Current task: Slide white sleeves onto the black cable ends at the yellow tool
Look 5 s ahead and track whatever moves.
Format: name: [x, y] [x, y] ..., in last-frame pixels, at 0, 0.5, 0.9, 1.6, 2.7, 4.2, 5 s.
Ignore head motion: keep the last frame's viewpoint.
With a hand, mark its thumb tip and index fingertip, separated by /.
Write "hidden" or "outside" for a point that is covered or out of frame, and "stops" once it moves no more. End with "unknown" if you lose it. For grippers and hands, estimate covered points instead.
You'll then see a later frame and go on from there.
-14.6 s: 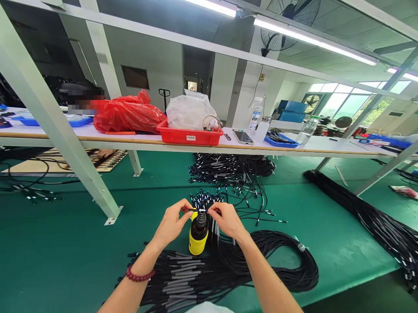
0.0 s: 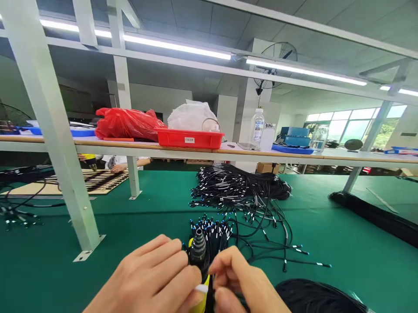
black cable with white sleeve: [202, 288] [197, 249] [198, 234] [199, 229] stops
right hand: [207, 290]/[206, 280] [210, 249]/[212, 251] [210, 234]/[212, 237] [211, 231]/[212, 233] [211, 228]/[208, 237] [213, 229]/[211, 236] [209, 229]/[213, 244]

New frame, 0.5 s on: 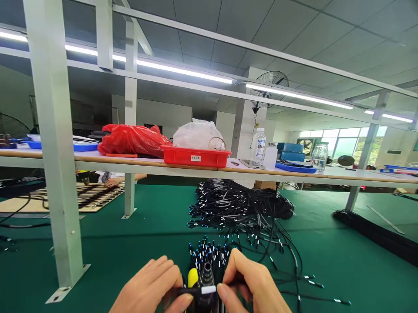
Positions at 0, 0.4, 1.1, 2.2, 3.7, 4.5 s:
black cable with white sleeve: [208, 290] [209, 269] [209, 262] stops
right hand: [224, 290]/[227, 293] [223, 270]/[225, 273] [223, 264]/[225, 268] [223, 260]/[221, 273] [225, 261]/[223, 271] [221, 261]/[226, 282]

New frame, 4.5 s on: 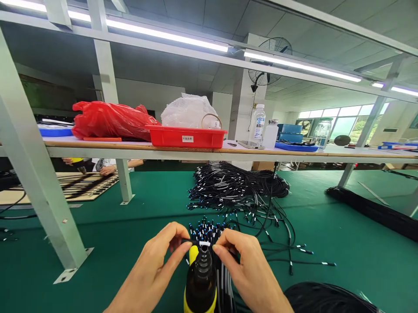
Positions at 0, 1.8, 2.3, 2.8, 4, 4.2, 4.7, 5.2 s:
black cable with white sleeve: hidden hidden outside outside [208, 251] [207, 250] [207, 246] [205, 246]
right hand: [217, 244]/[223, 263] [259, 254]/[256, 247] [268, 267]/[262, 255] outside [220, 249]/[225, 259] [219, 246]/[223, 257] [219, 245]/[220, 254] [217, 246]/[218, 254]

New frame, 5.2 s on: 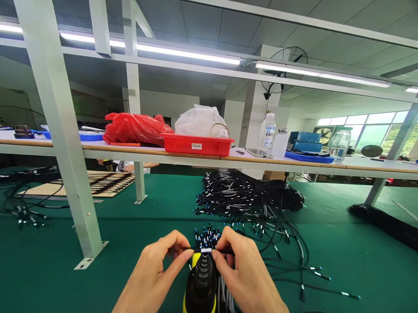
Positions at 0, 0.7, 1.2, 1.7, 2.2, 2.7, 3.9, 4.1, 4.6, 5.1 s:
left hand: [194, 244]/[188, 259] [196, 241]/[182, 268] [197, 245]/[191, 263] [194, 244]/[185, 263] [195, 245]/[191, 256] [190, 241]/[178, 267] [192, 242]/[179, 270] [196, 245]/[188, 260] [193, 241]/[181, 268] [195, 245]/[191, 253]
right hand: [218, 251]/[219, 260] [222, 250]/[217, 261] [223, 253]/[217, 261] [222, 254]/[217, 263] [224, 253]/[219, 262] [219, 251]/[219, 268] [222, 246]/[222, 268] [223, 249]/[223, 262] [221, 248]/[219, 266] [221, 248]/[220, 258]

